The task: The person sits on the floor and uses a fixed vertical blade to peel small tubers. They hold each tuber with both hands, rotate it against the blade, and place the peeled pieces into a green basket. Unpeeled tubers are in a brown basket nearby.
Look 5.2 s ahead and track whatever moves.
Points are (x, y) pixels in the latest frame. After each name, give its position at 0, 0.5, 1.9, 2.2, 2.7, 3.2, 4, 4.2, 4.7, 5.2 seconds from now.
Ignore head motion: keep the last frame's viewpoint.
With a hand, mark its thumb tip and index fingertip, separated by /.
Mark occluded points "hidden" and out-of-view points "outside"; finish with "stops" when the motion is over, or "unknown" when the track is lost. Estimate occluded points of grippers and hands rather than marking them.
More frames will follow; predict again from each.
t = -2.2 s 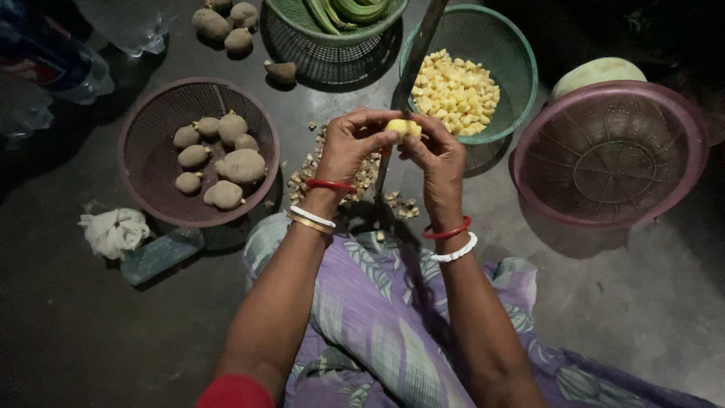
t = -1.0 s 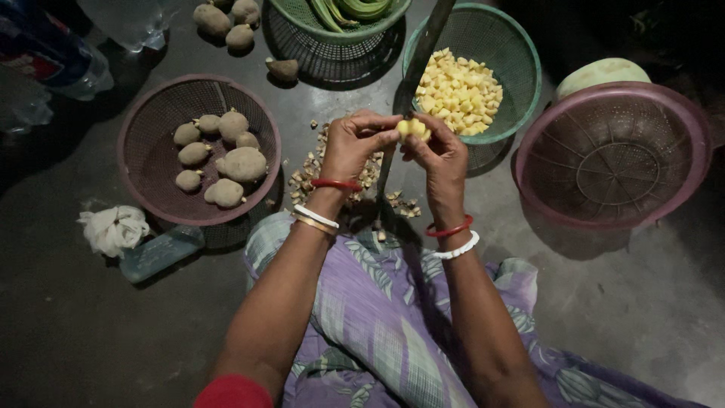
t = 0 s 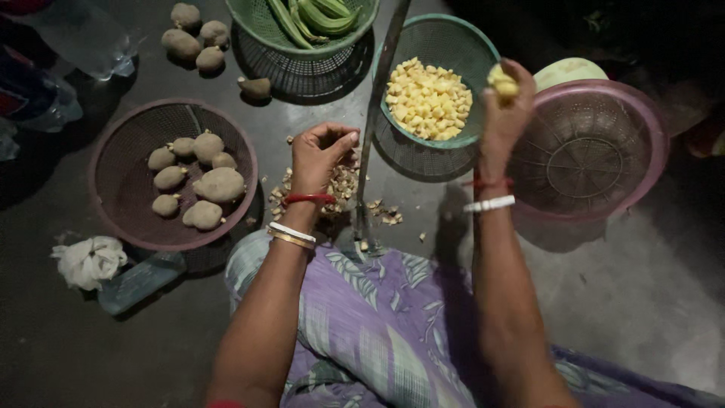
oval potato: (170, 178) (170, 178) (170, 178) (170, 178) (170, 178) (170, 178) (169, 171) (204, 169) (335, 163) (366, 145)
small round potato: (165, 205) (165, 205) (165, 205) (165, 205) (165, 205) (165, 205) (248, 201) (275, 199) (354, 195) (367, 191)
left hand: (354, 134)/(356, 133) (349, 128)/(351, 125) (345, 128)/(347, 124) (340, 125)/(343, 120) (317, 100)/(297, 92) (309, 92)/(304, 82) (185, 193)/(181, 165) (180, 185)/(169, 162) (352, 176)/(330, 148) (353, 144)/(360, 130)
right hand: (482, 92)/(500, 63) (430, 129)/(449, 106) (424, 141)/(423, 129) (396, 178)/(395, 150) (385, 189)/(393, 165) (382, 190)/(388, 166) (383, 190)/(387, 167) (385, 192)/(389, 167) (361, 219)/(384, 173) (395, 184)/(398, 161)

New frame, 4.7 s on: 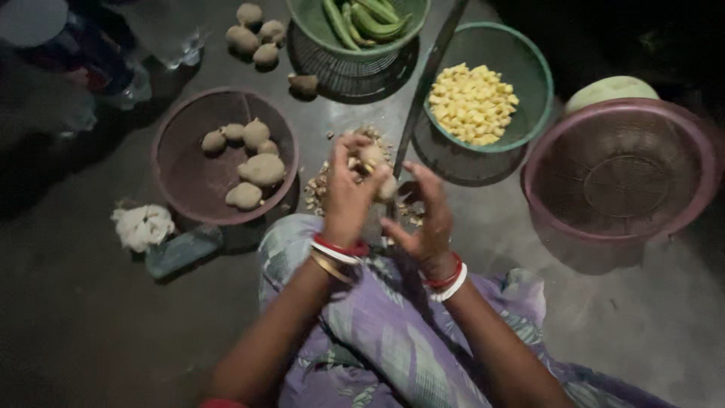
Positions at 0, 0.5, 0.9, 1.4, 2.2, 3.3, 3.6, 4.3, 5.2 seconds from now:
oval potato: (372, 156) (402, 142) (410, 157) (421, 151) (422, 152) (418, 152) (418, 145) (418, 155) (417, 149)
small round potato: (386, 188) (397, 185) (406, 183) (417, 179) stops
left hand: (386, 170)/(368, 142) (391, 139)/(398, 127) (405, 161)/(396, 144) (403, 150)/(403, 140) (402, 148)/(402, 137) (401, 148)/(402, 137) (401, 143)/(400, 137) (403, 151)/(404, 143) (402, 142)/(403, 134)
right hand: (390, 211)/(417, 169) (424, 187)/(430, 165) (409, 181)/(425, 141) (414, 160)/(420, 135) (416, 158)/(423, 137) (411, 155)/(421, 135) (415, 151)/(422, 133) (417, 176)/(421, 138) (420, 169)/(418, 128)

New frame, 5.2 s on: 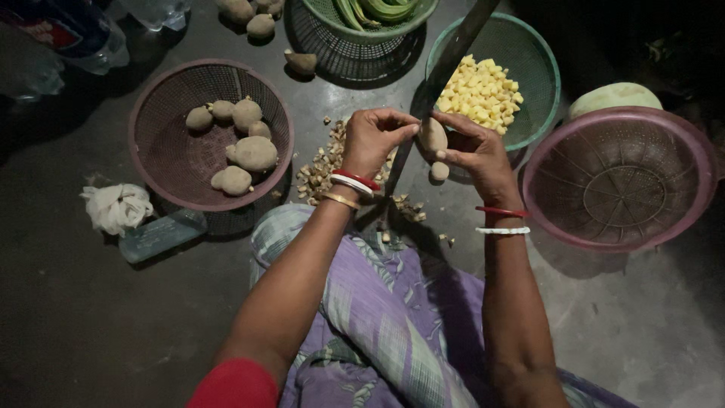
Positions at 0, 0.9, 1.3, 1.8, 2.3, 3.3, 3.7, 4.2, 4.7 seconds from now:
right hand: (435, 160)/(435, 115) (423, 147)/(436, 115) (422, 137)/(436, 110) (431, 139)/(436, 109) (435, 165)/(435, 123) (424, 139)/(436, 111) (445, 163)/(437, 126) (431, 158)/(434, 121) (425, 151)/(436, 118)

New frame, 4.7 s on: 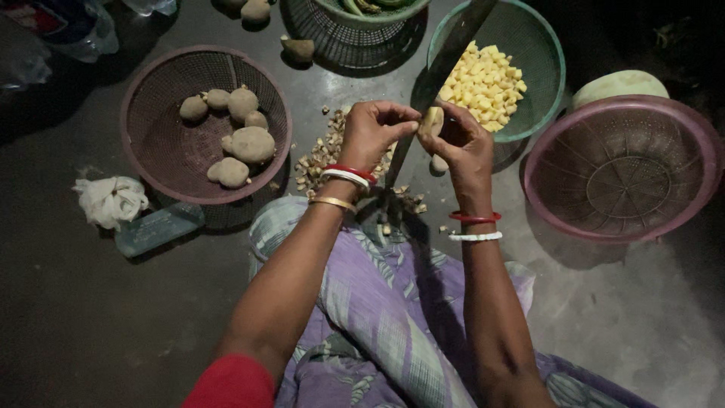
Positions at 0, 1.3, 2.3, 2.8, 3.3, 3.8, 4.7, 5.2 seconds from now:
right hand: (426, 140)/(437, 106) (432, 128)/(437, 96) (424, 146)/(432, 110) (424, 134)/(434, 101) (419, 129)/(441, 101) (417, 125)/(438, 105) (424, 136)/(435, 99) (422, 125)/(439, 100)

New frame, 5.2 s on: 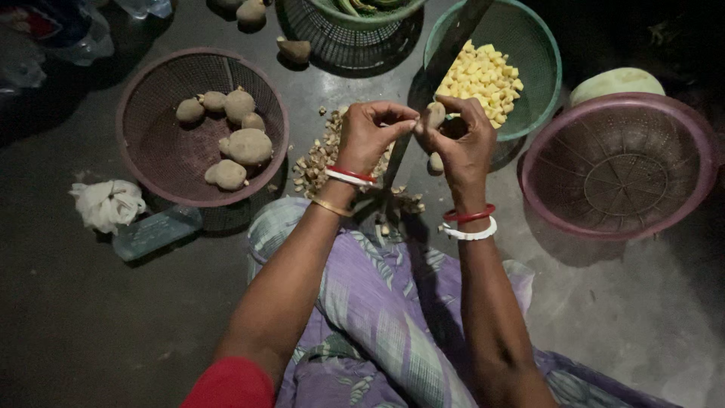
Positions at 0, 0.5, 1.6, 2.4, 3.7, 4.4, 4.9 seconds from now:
right hand: (423, 124)/(440, 99) (451, 149)/(440, 107) (431, 142)/(438, 105) (426, 127)/(443, 100) (428, 139)/(439, 106) (422, 127)/(442, 99) (417, 124)/(447, 103)

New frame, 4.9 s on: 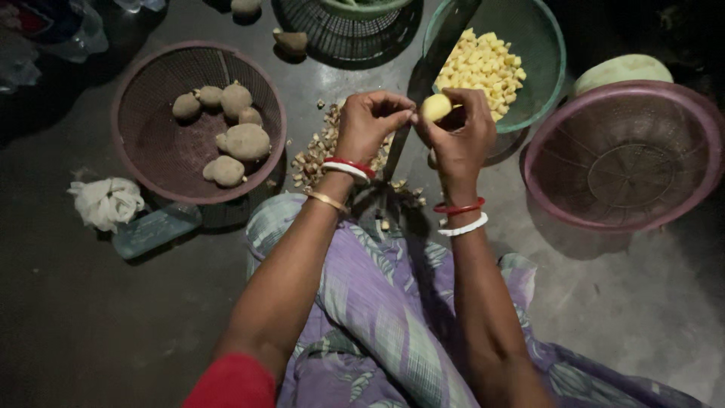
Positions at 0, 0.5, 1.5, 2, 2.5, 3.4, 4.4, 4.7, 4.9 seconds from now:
oval potato: (435, 109) (429, 129) (427, 118) (428, 114) (431, 111) (432, 127) (428, 117) stops
right hand: (414, 117)/(444, 94) (441, 145)/(426, 114) (421, 135)/(426, 102) (419, 129)/(429, 98) (413, 122)/(434, 98) (439, 146)/(430, 110) (419, 135)/(429, 103) (421, 129)/(429, 99) (420, 125)/(430, 98)

